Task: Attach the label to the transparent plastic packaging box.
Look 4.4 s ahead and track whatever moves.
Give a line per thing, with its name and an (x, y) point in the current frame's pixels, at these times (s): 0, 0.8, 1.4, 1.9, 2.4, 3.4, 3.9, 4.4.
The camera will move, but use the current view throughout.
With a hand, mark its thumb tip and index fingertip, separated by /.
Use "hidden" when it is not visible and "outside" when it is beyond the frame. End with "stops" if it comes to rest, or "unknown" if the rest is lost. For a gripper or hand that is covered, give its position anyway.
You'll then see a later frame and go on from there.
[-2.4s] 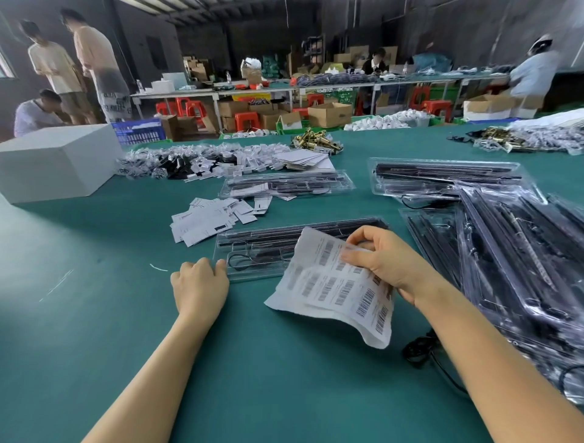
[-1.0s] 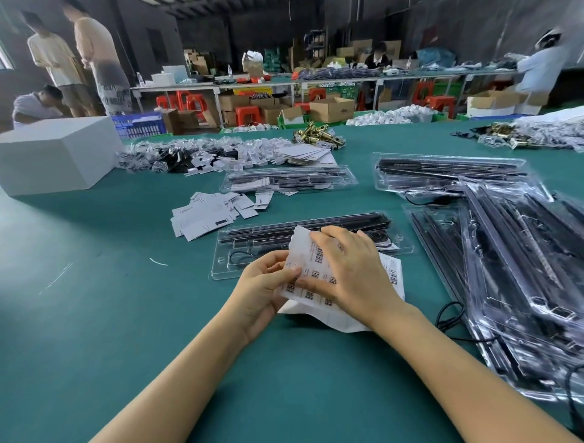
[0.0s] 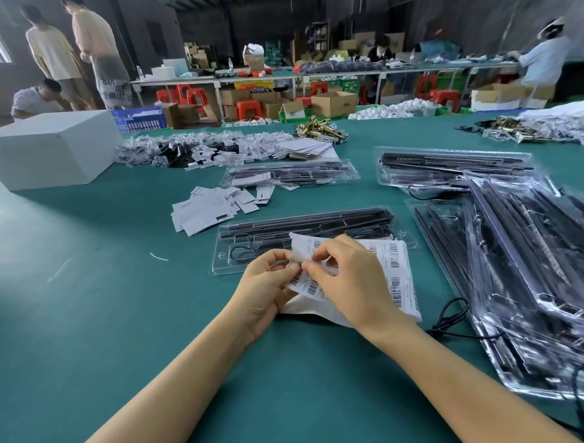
white barcode sticker sheet: (351, 279) (341, 290) (354, 288) (348, 294) stops
small barcode label: (304, 264) (321, 249) (351, 202) (310, 239) (283, 247) (280, 228) (300, 212) (264, 243)
left hand: (300, 267)/(302, 259) (296, 267)/(299, 259) (301, 274)/(310, 254) (280, 234)/(292, 236) (267, 246)/(272, 237) (241, 243)/(243, 224) (235, 245)/(233, 241) (245, 229)/(249, 244)
right hand: (303, 261)/(313, 262) (321, 251)/(323, 252) (372, 203)/(369, 203) (331, 240)/(321, 230) (323, 250)/(320, 227) (283, 225)/(283, 220) (295, 206)/(308, 200) (266, 231)/(273, 227)

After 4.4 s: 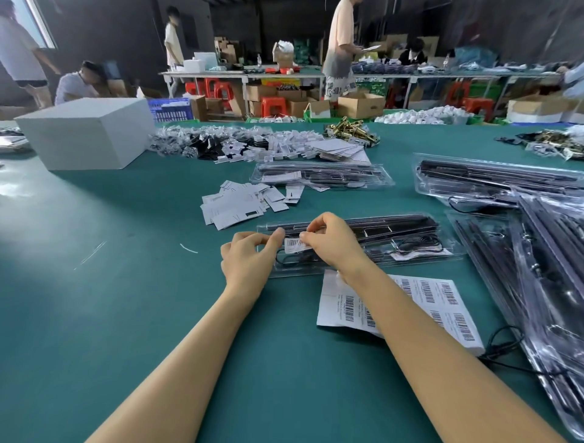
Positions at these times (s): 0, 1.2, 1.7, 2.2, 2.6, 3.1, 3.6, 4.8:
small barcode label: (297, 245) (303, 252) (305, 254) (301, 254) (302, 254) (302, 242) (308, 224) hidden
clear plastic package of black rods: (358, 243) (358, 243) (358, 243) (358, 243) (358, 243) (358, 236) (366, 224) (369, 187)
left hand: (278, 229)/(280, 244) (286, 241)/(281, 251) (286, 245)/(273, 248) (284, 243)/(270, 242) (277, 241)/(267, 242) (264, 235)/(250, 213) (255, 219)/(267, 215) (235, 214)/(271, 223)
right hand: (300, 232)/(306, 229) (310, 241)/(309, 244) (311, 244)/(310, 246) (305, 237)/(319, 230) (331, 236)/(342, 231) (330, 229)/(345, 225) (339, 243)/(333, 203) (376, 201)/(377, 203)

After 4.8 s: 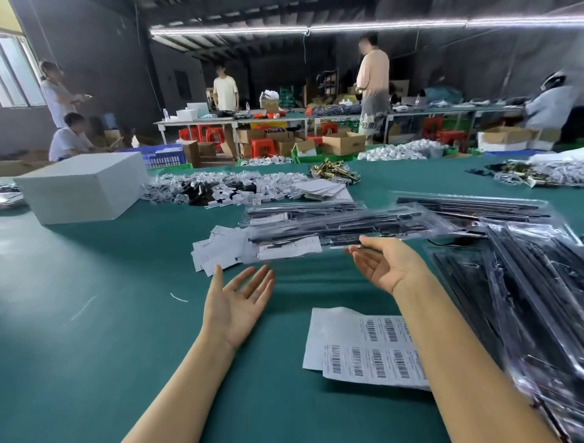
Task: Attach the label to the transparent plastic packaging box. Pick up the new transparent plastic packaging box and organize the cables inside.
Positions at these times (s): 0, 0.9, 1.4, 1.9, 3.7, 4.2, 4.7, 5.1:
white barcode sticker sheet: (376, 352) (376, 352) (376, 352) (376, 352) hidden hidden (364, 348) (364, 348)
clear plastic package of black rods: (345, 232) (306, 209) (309, 211) (329, 212) stops
clear plastic package of black rods: (546, 288) (546, 288) (546, 288) (546, 288) (568, 311) (532, 288) (510, 306) (511, 304)
left hand: (223, 261)/(258, 268) (245, 270)/(261, 272) (247, 268)/(262, 271) (250, 275)/(261, 273) (494, 293)/(502, 303) (458, 297)/(467, 313) (441, 309)/(458, 328) (436, 311)/(458, 330)
right hand: (355, 241)/(356, 244) (312, 214)/(312, 218) (317, 213)/(316, 211) (332, 253)/(327, 253) unknown

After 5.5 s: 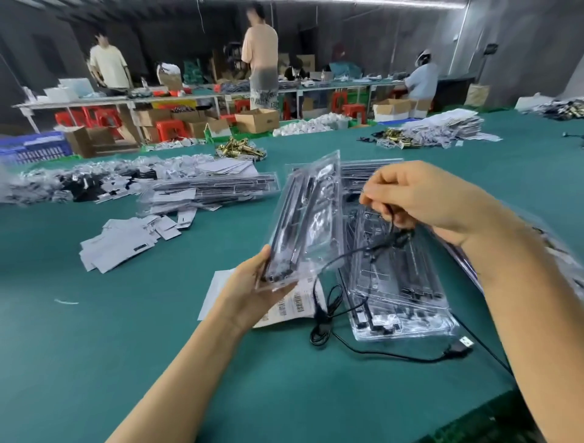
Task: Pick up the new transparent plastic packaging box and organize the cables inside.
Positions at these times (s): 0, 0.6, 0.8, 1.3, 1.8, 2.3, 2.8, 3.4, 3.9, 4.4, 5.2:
clear plastic package of black rods: (306, 221) (181, 199) (194, 207) (210, 220) (219, 225) (212, 234) (215, 230) (209, 230) stops
black USB cable: (383, 245) (259, 272) (265, 290) (265, 293) (270, 297) (263, 306) (266, 288) (252, 256) (240, 265) (229, 258) (241, 247)
left hand: (275, 251)/(290, 254) (171, 241)/(177, 230) (171, 249)/(183, 241) (161, 250)/(180, 245) (170, 245)/(179, 243) (161, 261)/(154, 274) (176, 252)/(165, 249) (231, 247)/(238, 247) (224, 247)/(232, 252) (208, 245)/(211, 247) (225, 251)/(227, 244)
right hand: (364, 191)/(364, 207) (255, 225)/(260, 241) (246, 227)/(249, 242) (245, 222)/(242, 242) (256, 217)/(246, 248) (240, 276)/(278, 290) (246, 263)/(261, 264) (241, 239)/(229, 244) (220, 246)/(215, 257) (227, 257)/(228, 260) (252, 235)/(252, 243)

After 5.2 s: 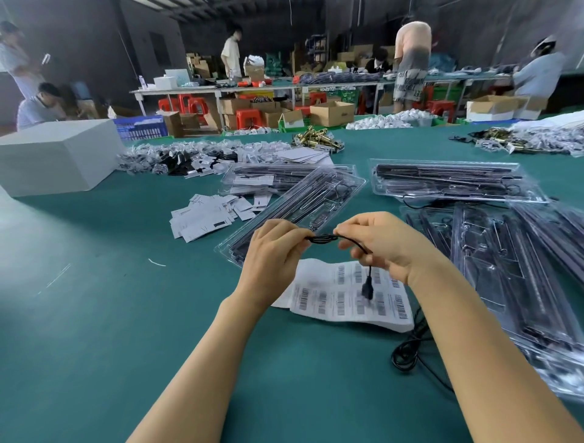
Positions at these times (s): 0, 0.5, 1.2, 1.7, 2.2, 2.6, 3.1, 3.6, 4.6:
black USB cable: (323, 239) (323, 239) (312, 247) (292, 244) (293, 247) (297, 237) (288, 245) (292, 242) (294, 235)
left hand: (304, 241)/(307, 234) (320, 243)/(321, 235) (317, 238)/(319, 240) (292, 226)/(296, 228) (289, 226)/(292, 241) (293, 231)/(301, 236) (285, 231)/(285, 242) (280, 225)/(285, 233) (299, 228)/(301, 238)
right hand: (336, 229)/(334, 237) (340, 224)/(339, 227) (325, 221)/(325, 226) (331, 213)/(328, 225) (311, 237)/(317, 257) (298, 244)/(303, 227) (303, 241)/(298, 237) (308, 241)/(313, 240) (308, 245)/(312, 235)

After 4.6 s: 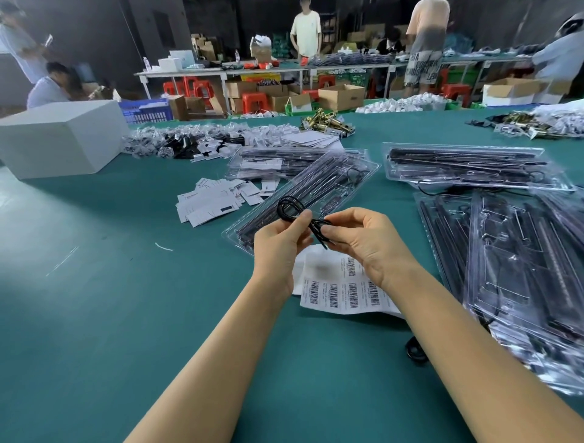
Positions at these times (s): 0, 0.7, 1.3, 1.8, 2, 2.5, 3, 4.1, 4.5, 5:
clear plastic package of black rods: (303, 201) (303, 201) (303, 201) (303, 201) (303, 201) (303, 201) (303, 201) (323, 209) (321, 211) (331, 212)
black USB cable: (305, 220) (286, 216) (292, 221) (311, 240) (313, 245) (326, 252) (333, 244) (345, 258) stops
left hand: (310, 213)/(312, 223) (285, 208)/(288, 211) (291, 213)/(295, 220) (311, 232)/(310, 239) (314, 237)/(310, 244) (324, 242)/(316, 239) (324, 243)/(320, 247) (309, 264)/(292, 259) (310, 258)/(291, 257) (309, 273)/(288, 255)
right hand: (320, 231)/(323, 221) (327, 244)/(318, 234) (311, 250)/(304, 243) (331, 267)/(326, 270) (329, 257)/(327, 260) (326, 237)/(331, 254) (323, 246)/(332, 254) (337, 245)/(346, 246) (337, 245)/(346, 248) (334, 249)/(343, 249)

